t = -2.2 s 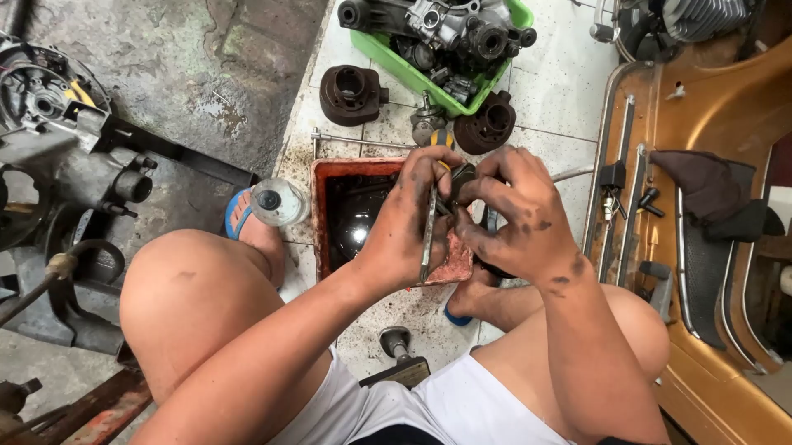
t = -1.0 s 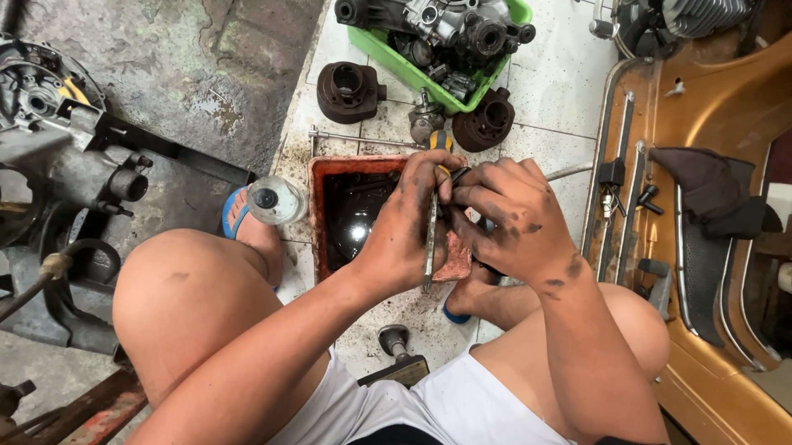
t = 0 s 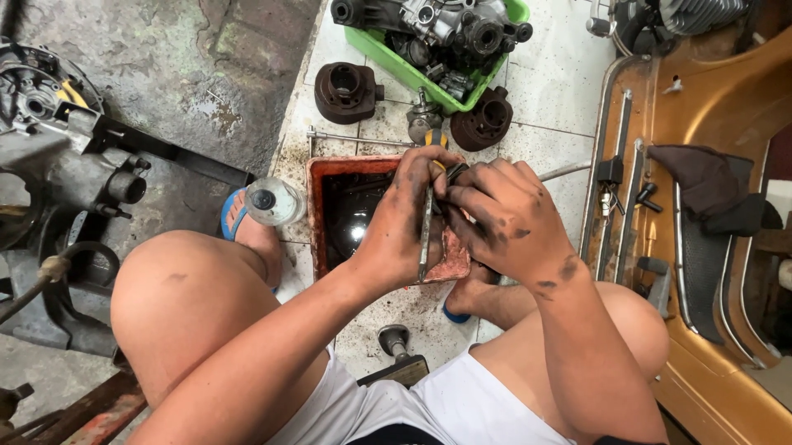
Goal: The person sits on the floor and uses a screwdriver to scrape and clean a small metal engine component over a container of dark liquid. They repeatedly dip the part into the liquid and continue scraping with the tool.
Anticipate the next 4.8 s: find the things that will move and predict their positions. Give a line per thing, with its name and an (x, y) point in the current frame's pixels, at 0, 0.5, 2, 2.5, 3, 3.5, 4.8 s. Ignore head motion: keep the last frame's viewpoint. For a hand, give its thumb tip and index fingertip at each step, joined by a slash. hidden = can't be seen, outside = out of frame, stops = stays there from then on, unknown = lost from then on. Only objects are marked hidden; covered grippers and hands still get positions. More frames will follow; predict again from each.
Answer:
left hand: (432, 233)/(442, 197) (434, 233)/(441, 197) (434, 222)/(439, 193) (443, 232)/(448, 200) (440, 221)/(439, 194) (446, 220)/(440, 194) (450, 221)/(441, 192)
right hand: (447, 208)/(450, 198) (458, 202)/(454, 202) (460, 213)/(447, 202) (457, 202)/(455, 198) (461, 208)/(450, 204) (461, 198)/(457, 191) (464, 210)/(452, 202)

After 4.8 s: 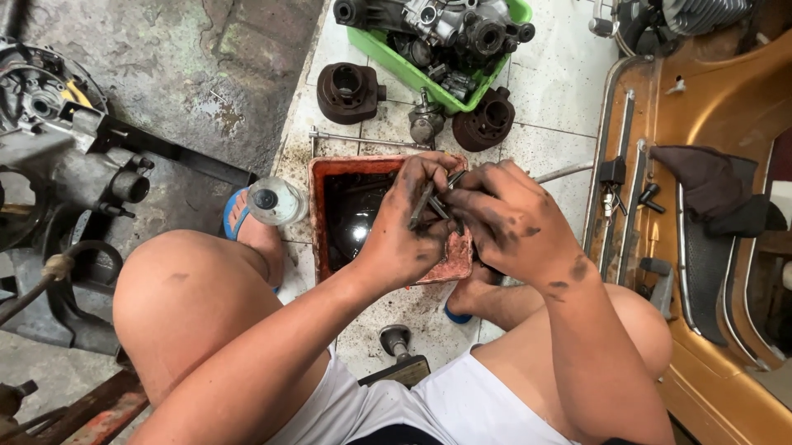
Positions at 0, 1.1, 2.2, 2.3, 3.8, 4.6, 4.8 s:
yellow and black screwdriver: (431, 183) (436, 190) (436, 197) (434, 192) (443, 200) stops
small metal engine component: (448, 194) (458, 193) (465, 200) (466, 194) (468, 199) (459, 206) (460, 207)
left hand: (451, 220)/(442, 192) (452, 223)/(447, 196) (449, 222)/(447, 212) (447, 218)/(447, 206) (455, 226)/(456, 209) stops
right hand: (465, 210)/(453, 202) (474, 195)/(470, 203) (491, 186)/(484, 188) (500, 184)/(492, 182) (470, 218)/(471, 222) (469, 210)/(467, 213) (471, 210)/(464, 215)

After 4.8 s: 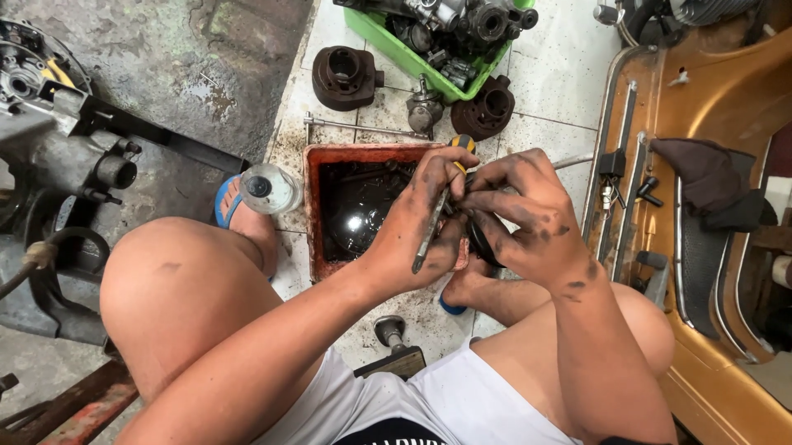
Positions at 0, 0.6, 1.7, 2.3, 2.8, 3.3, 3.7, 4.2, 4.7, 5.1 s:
yellow and black screwdriver: (444, 193) (446, 194) (445, 194) (450, 191) (672, 126) (630, 207) (611, 200) (608, 200) (608, 204) (605, 208)
small metal engine component: (462, 198) (464, 201) (477, 203) (477, 226) (453, 174) (434, 163) (436, 165) (439, 167) stops
left hand: (455, 216)/(459, 198) (450, 213)/(459, 199) (447, 204)/(455, 201) (457, 209)/(472, 191) (420, 180)/(444, 131) (414, 166)/(426, 120) (415, 167)/(426, 118) (413, 169)/(425, 118) (417, 172)/(427, 123) (414, 176)/(432, 123)
right hand: (472, 201)/(465, 206) (469, 202)/(467, 201) (511, 170)/(501, 147) (512, 189)/(481, 170) (725, 169)/(754, 133) (739, 241)/(740, 210) (707, 232)/(766, 214) (696, 229)/(764, 214) (692, 235)/(756, 221) (685, 242)/(743, 225)

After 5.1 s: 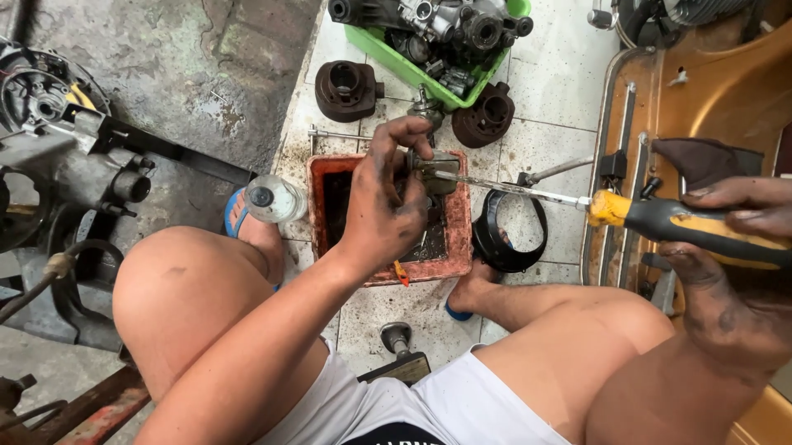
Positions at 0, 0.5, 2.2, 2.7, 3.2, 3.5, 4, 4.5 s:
yellow and black screwdriver: (596, 205) (594, 211) (609, 223) (631, 215) (552, 221) (511, 197) (473, 206) (504, 198)
small metal engine component: (436, 172) (438, 177) (435, 175) (435, 171) (444, 162) (444, 167) (423, 170) (415, 151)
left hand: (410, 180)/(424, 128) (414, 183)/(430, 134) (412, 189)/(433, 163) (436, 174)/(446, 165) (446, 172)/(445, 167) (445, 177)/(448, 175) (408, 148)/(412, 147) (395, 129)/(401, 130)
right hand: (677, 236)/(733, 217) (697, 267)/(684, 246) (703, 280)/(702, 256) (741, 275)/(772, 225) (552, 174)/(562, 170) (458, 182)/(467, 185) (494, 187)/(516, 118) (546, 158)/(549, 118)

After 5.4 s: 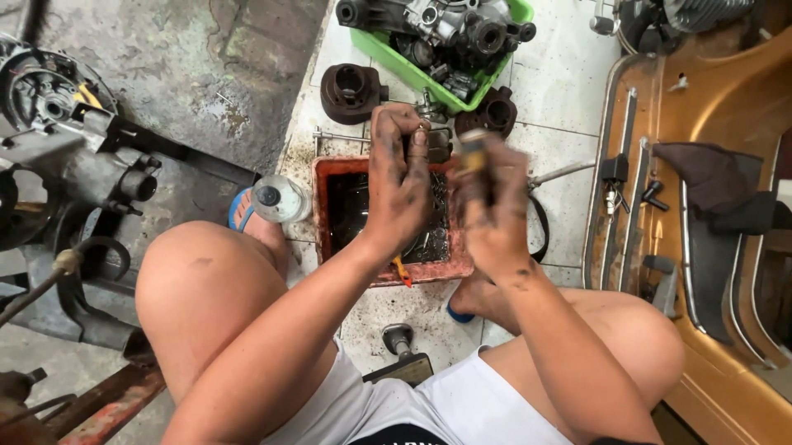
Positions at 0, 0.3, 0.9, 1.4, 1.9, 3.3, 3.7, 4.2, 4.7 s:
yellow and black screwdriver: (474, 192) (487, 196) (448, 180) (491, 194) (525, 180) (511, 196) (507, 193) (507, 192) (510, 184)
small metal engine component: (434, 145) (429, 149) (422, 147) (427, 149) (446, 166) (453, 169) (449, 168) (452, 175) (459, 174)
left hand: (413, 130)/(422, 132) (402, 133)/(414, 132) (400, 135)/(411, 137) (403, 137)/(412, 139) (468, 173)/(466, 178) (451, 193)/(467, 130) (437, 207)/(470, 138) (442, 209)/(472, 137) (453, 206)/(466, 134)
right hand: (472, 179)/(479, 154) (488, 165)/(495, 137) (461, 171)/(464, 141) (483, 171)/(494, 135) (475, 169)/(484, 160) (484, 190)/(492, 128) (486, 196)/(500, 120) (480, 196)/(502, 119) (470, 183)/(481, 145)

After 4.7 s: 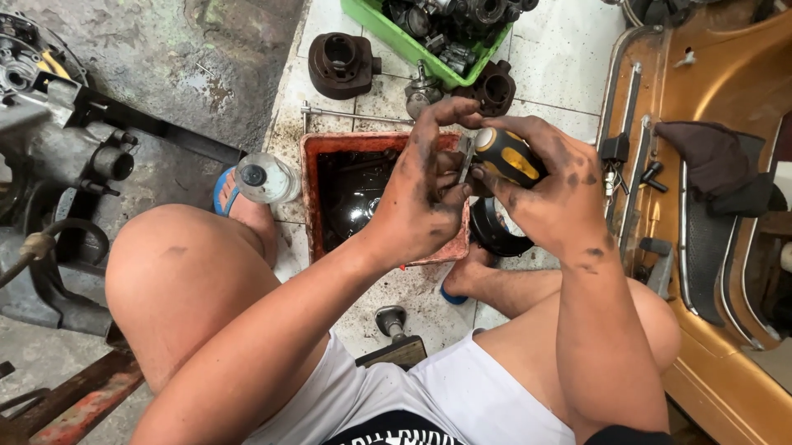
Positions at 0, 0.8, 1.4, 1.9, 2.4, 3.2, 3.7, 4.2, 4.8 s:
yellow and black screwdriver: (520, 167) (512, 178) (510, 173) (532, 166) (538, 162) (514, 161) (509, 163) (501, 175) (501, 177)
left hand: (457, 190)/(474, 112) (460, 191)/(468, 113) (462, 196)/(473, 118) (470, 184)/(464, 114) (454, 174)/(455, 104) (451, 179)/(462, 103) (435, 185)/(467, 109) (443, 191)/(469, 112) (435, 189)/(456, 104)
right hand: (476, 165)/(489, 124) (490, 179)/(482, 141) (485, 177)/(488, 153) (496, 168)/(503, 146) (492, 161)/(502, 150) (466, 168)/(471, 153) (464, 166)/(476, 159) (483, 173)/(476, 160) (481, 174)/(472, 158)

